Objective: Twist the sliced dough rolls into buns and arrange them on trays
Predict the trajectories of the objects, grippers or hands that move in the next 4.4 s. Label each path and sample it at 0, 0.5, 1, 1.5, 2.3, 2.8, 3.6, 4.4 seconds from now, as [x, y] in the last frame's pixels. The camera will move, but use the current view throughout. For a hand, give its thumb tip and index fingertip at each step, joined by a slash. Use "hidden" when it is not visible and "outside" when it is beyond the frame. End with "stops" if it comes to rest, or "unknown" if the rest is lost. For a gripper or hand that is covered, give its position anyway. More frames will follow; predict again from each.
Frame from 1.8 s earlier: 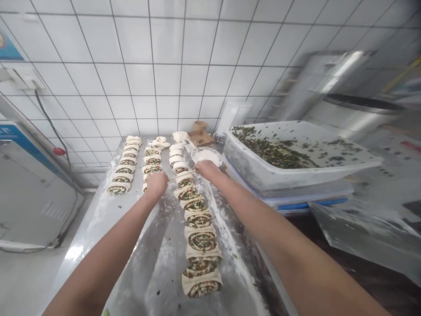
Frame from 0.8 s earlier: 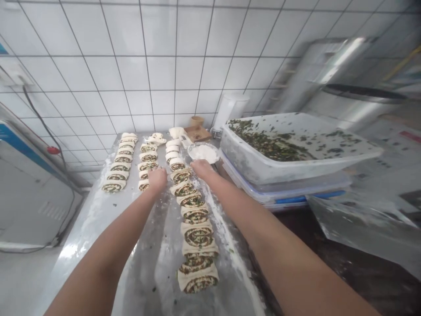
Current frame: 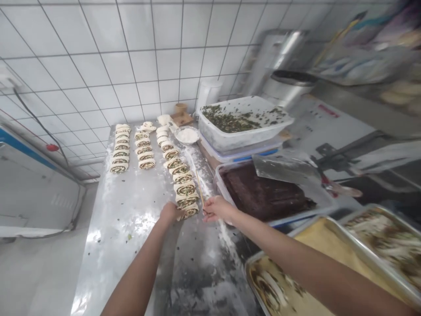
wooden chopstick: [200, 190] [204, 213] stops
scallion dough roll: [187, 209] [191, 250] outside outside [344, 291] [314, 273] [310, 266] [310, 266]
scallion dough roll: [185, 190] [185, 190] [185, 190] [185, 190] [185, 190] [185, 190] [190, 197] [238, 290]
left hand: [185, 213]/[178, 215] [191, 255]/[186, 249] outside outside outside [308, 295]/[309, 277] [192, 199]/[185, 200] outside
right hand: [201, 207]/[203, 209] [204, 259]/[198, 228] outside outside [366, 312]/[350, 296] [332, 285]/[323, 276] [213, 212]/[212, 205] [282, 305]/[268, 297]

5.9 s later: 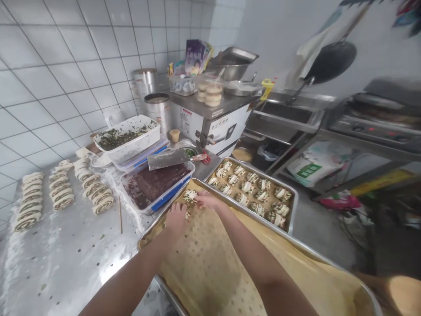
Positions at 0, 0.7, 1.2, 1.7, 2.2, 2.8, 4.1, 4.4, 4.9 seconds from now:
scallion dough roll: hidden hidden [175, 215] hidden hidden [184, 205] stops
scallion dough roll: [191, 197] [188, 199] [188, 198] [188, 198] [188, 198] [188, 198] [188, 198] [199, 196] [197, 189]
scallion dough roll: [104, 205] [104, 205] [104, 205] [104, 205] [103, 202] [74, 236] [167, 256] [172, 228] [173, 222]
left hand: [186, 218]/[185, 205] [183, 211]/[181, 201] [170, 232]/[166, 217] [117, 209]/[115, 205] [98, 201]/[96, 204] [52, 255]/[74, 242] [165, 294]/[171, 283] [173, 241]/[178, 230] [171, 231]/[169, 219]
right hand: [192, 199]/[194, 199] [189, 202]/[186, 193] [184, 215]/[171, 208] [143, 208]/[138, 200] [95, 196]/[98, 196] [75, 226]/[48, 227] [174, 262]/[171, 263] [203, 199]/[202, 197] [204, 190]/[208, 189]

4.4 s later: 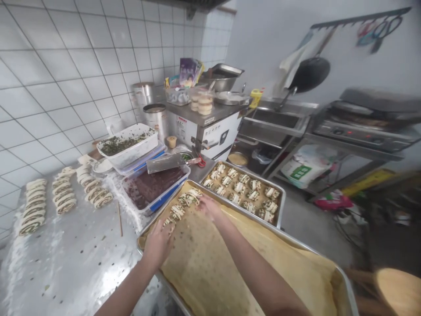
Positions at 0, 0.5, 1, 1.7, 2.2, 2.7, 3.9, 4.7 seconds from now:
scallion dough roll: [102, 200] [102, 200] [102, 200] [102, 200] [103, 198] [103, 197] [144, 246] [177, 267]
left hand: [171, 233]/[175, 224] [169, 228]/[167, 217] [172, 223]/[168, 214] [161, 227]/[158, 212] unknown
right hand: [197, 197]/[196, 195] [199, 189]/[202, 189] [181, 213]/[170, 206] [188, 202]/[177, 197] [105, 198]/[106, 196] [96, 194]/[96, 192] [140, 250]/[139, 245] [172, 285]/[173, 289]

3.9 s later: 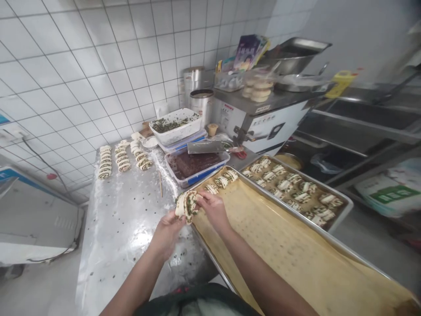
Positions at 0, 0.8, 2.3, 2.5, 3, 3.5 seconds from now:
scallion dough roll: [187, 205] [208, 233] hidden [210, 233] [210, 233] hidden
scallion dough roll: [145, 164] [145, 164] [149, 164] [153, 173] [171, 200] [196, 225]
left hand: [185, 216]/[186, 208] [199, 239]/[202, 236] [149, 160]/[149, 162] [149, 170]/[150, 171] [165, 204]/[168, 201] [196, 238]/[198, 236]
right hand: [195, 198]/[192, 196] [211, 235]/[210, 240] [172, 183]/[171, 185] [167, 178]/[167, 170] [175, 197]/[169, 189] [205, 223]/[198, 228]

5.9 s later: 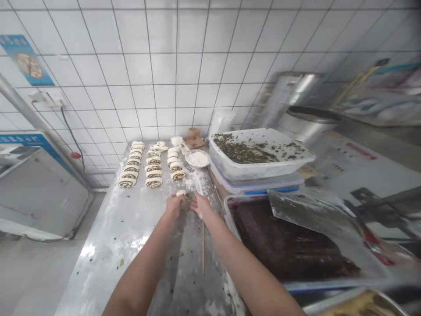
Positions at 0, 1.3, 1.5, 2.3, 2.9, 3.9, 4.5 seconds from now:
scallion dough roll: [184, 197] hidden hidden outside outside hidden outside
scallion dough roll: [154, 183] [154, 183] [154, 183] [154, 183] [154, 183] [153, 181] [186, 260]

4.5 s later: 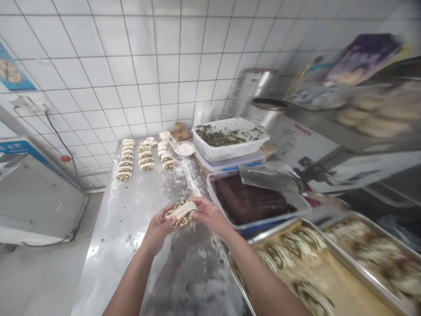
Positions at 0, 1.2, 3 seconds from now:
scallion dough roll: [182, 212] hidden [357, 306]

